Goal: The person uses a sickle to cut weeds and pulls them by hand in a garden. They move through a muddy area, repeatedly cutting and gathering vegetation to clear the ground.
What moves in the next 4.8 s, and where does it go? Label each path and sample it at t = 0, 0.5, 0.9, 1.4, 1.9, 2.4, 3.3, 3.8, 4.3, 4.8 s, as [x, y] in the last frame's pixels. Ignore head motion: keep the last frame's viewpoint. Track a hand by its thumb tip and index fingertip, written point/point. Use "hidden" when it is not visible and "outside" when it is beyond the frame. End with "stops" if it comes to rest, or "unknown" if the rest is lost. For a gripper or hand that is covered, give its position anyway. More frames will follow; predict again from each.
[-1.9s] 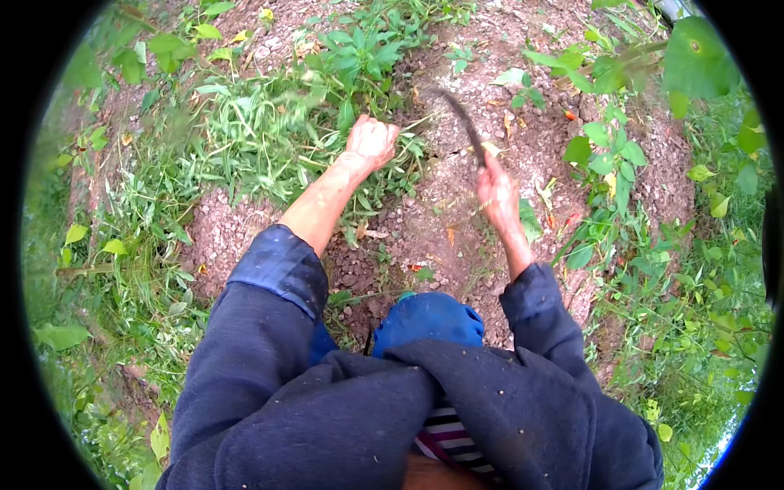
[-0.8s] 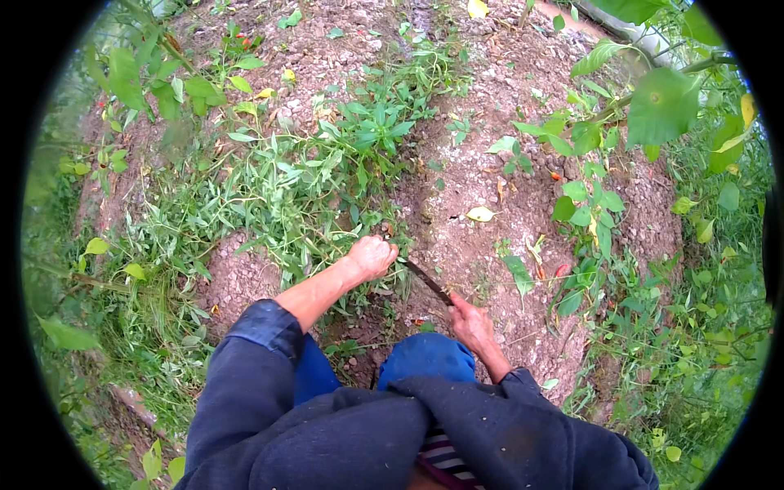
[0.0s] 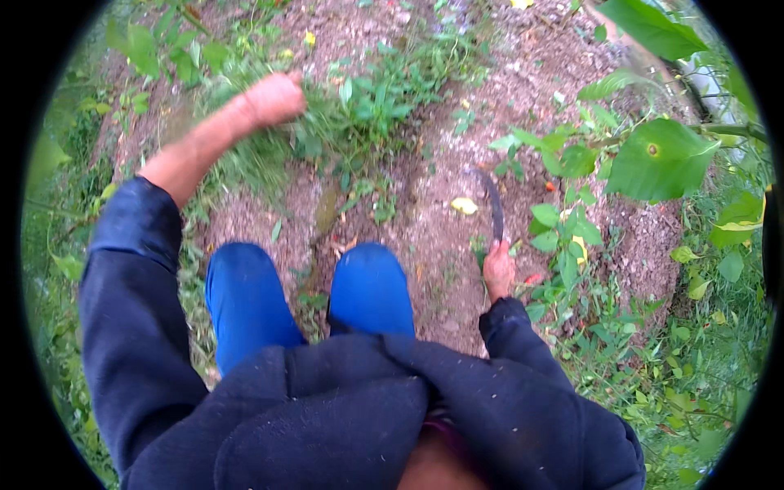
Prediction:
dark curved sickle: [496, 211] [502, 208] [462, 163] [449, 102] [433, 145] [447, 129] [523, 82] [516, 80] [523, 87] [523, 87]
bunch of pale narrow-leaved weeds: [257, 135] [294, 112] [301, 108] [283, 110] [250, 86] [171, 166] [161, 145] stops
bunch of leafy green weeds: [398, 83] [398, 83] [398, 83] [398, 83] [398, 83] [398, 83] [398, 83] [398, 83] [414, 76] [410, 72]
left hand: [283, 107]/[283, 106] [369, 172]/[390, 167] [367, 158]/[371, 155] [314, 86]/[331, 83] [266, 50]/[275, 44] [147, 172]/[155, 161] [345, 120]/[352, 102] [335, 117]/[342, 100] [415, 87]/[408, 94] [396, 66]/[391, 71]
right hand: [496, 245]/[500, 248] [504, 245]/[509, 248] [474, 208]/[473, 219] [468, 144]/[471, 154] [440, 178]/[433, 182] [460, 172]/[465, 177] [541, 138]/[543, 150] [519, 118]/[540, 102] [457, 68]/[453, 61] [443, 92]/[445, 89]

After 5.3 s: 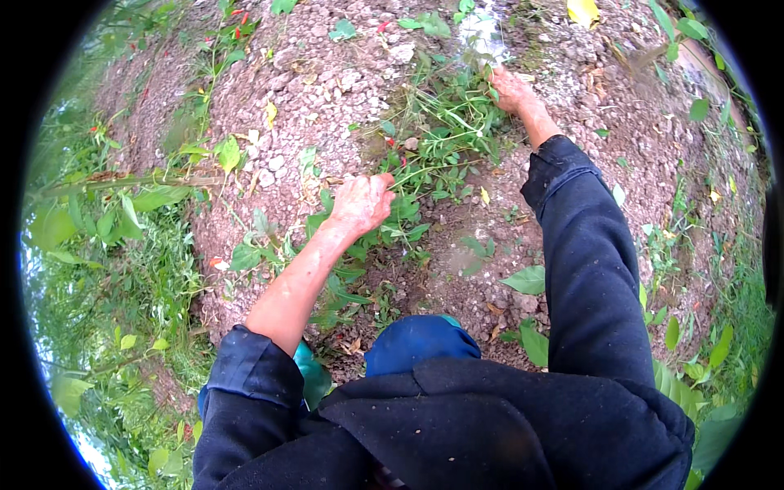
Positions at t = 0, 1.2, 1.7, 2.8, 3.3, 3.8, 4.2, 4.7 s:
bunch of leafy green weeds: [416, 159] [421, 165] [406, 162] [421, 211] [383, 240] [380, 246] [318, 234] [308, 257]
left hand: [391, 196]/[387, 184] [394, 157]/[390, 151] [386, 155]/[381, 148] [422, 233]/[419, 229] [354, 212]/[337, 186] [386, 187]/[366, 187] [250, 165]/[243, 162] [302, 272]/[314, 265]
right hand: [494, 94]/[484, 72] [530, 97]/[522, 74] [458, 96]/[453, 94] [470, 159]/[465, 161] [419, 175]/[442, 139] [397, 180]/[395, 178] [375, 174]/[373, 141] [467, 135]/[469, 132]

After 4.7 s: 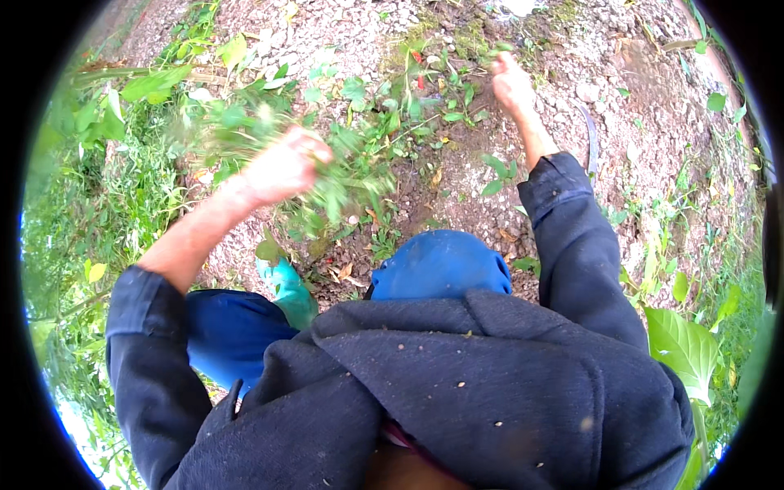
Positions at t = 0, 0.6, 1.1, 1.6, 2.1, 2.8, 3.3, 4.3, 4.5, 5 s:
bunch of leafy green weeds: [312, 159] [324, 159] [349, 84] [359, 144] [294, 40] [346, 117] [354, 153] hidden hidden hidden
left hand: [303, 176]/[318, 169] [353, 173]/[350, 167] [371, 94]/[400, 71] [379, 142]/[369, 137] [325, 7]/[312, 13] [351, 125]/[359, 104] [337, 141]/[356, 128] [407, 88]/[423, 68] [480, 152]/[501, 137] [395, 48]/[403, 27]
right hand: [496, 63]/[496, 61] [410, 154]/[392, 108] [376, 119]/[379, 109] [401, 157]/[404, 155] outside [446, 74]/[448, 75] [382, 169]/[381, 149] [545, 181]/[554, 171] [548, 189]/[549, 186] [580, 173]/[595, 169]

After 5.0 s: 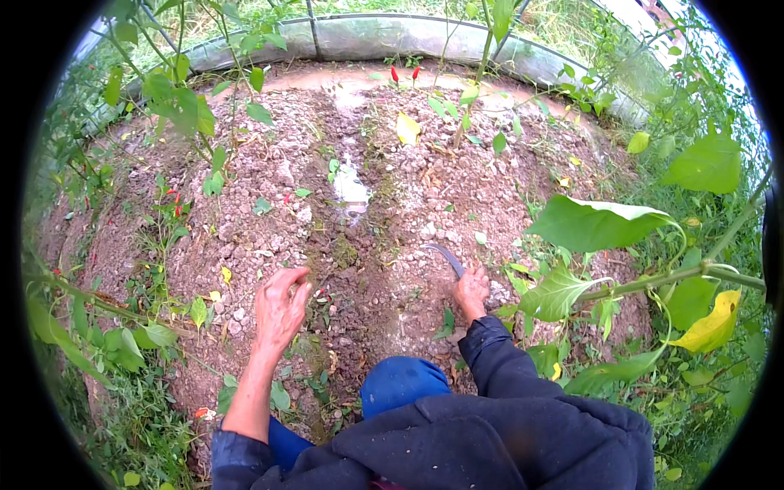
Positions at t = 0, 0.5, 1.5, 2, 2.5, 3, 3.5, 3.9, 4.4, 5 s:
dark curved sickle: [454, 263] [429, 305] [501, 461] outside outside outside outside outside outside outside
left hand: [308, 287]/[306, 274] [304, 317]/[305, 310] [337, 425]/[340, 415] [246, 464]/[250, 455] outside/[299, 481] outside unknown
right hand: [461, 282]/[469, 271] [445, 332]/[448, 327] [507, 487]/[513, 482] outside outside outside outside outside outside outside

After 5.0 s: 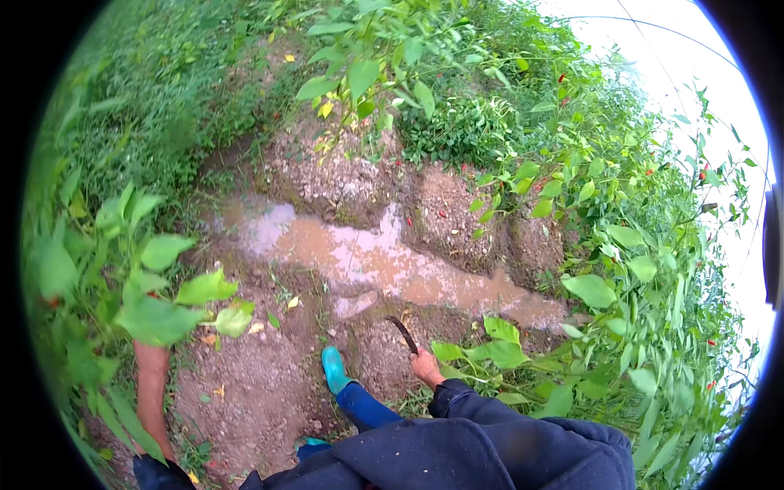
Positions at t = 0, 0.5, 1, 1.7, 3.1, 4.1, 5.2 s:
dark curved sickle: [405, 334] [429, 306] [434, 323] hidden [403, 288] [262, 167] [277, 60]
left hand: [164, 328]/[156, 311] [167, 350]/[160, 341] [162, 356]/[155, 347] [156, 356]/[151, 351] [172, 397]/[164, 389] [226, 415]/[211, 411] [238, 238]/[238, 240]
right hand: [412, 356]/[415, 354] [434, 325]/[433, 324] [436, 340]/[435, 338] [462, 364]/[463, 365] [409, 303]/[413, 305] [276, 169]/[278, 169] [276, 67]/[277, 70]

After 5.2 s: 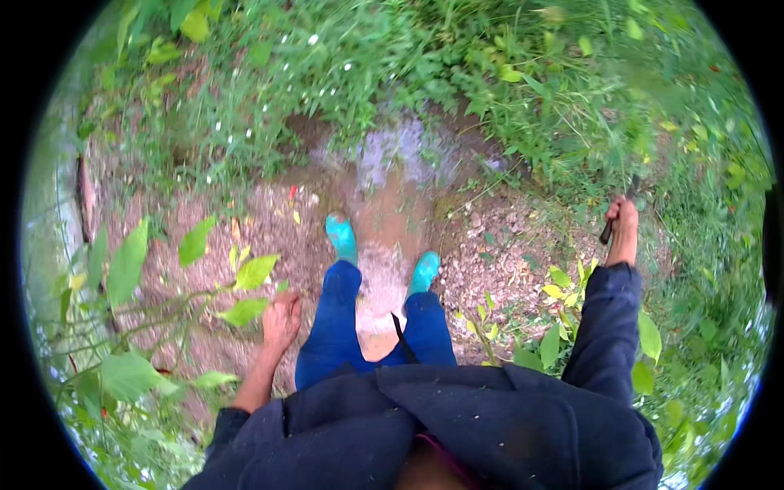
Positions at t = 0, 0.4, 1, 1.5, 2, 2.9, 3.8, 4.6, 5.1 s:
dark curved sickle: [631, 192] [520, 223] hidden hidden [467, 154] [449, 223] [555, 130] [320, 176] [331, 102]
tall long-stemmed weed: hidden hidden hidden hidden hidden hidden [312, 114] [262, 139] [279, 159]
left hand: [299, 303]/[299, 298] [327, 287]/[330, 283] [364, 288]/[367, 284] [390, 287]/[392, 283] [379, 291]/[381, 287] [386, 132]/[414, 121] [333, 196]/[330, 191] [304, 185]/[281, 167] [243, 174]/[242, 179]
right hand: [620, 194]/[616, 196] [512, 267]/[510, 277] [459, 212]/[456, 206] [459, 225]/[454, 213] [468, 174]/[470, 177] [468, 257]/[467, 246] [548, 175]/[545, 181] [326, 181]/[328, 186] [344, 136]/[346, 143]

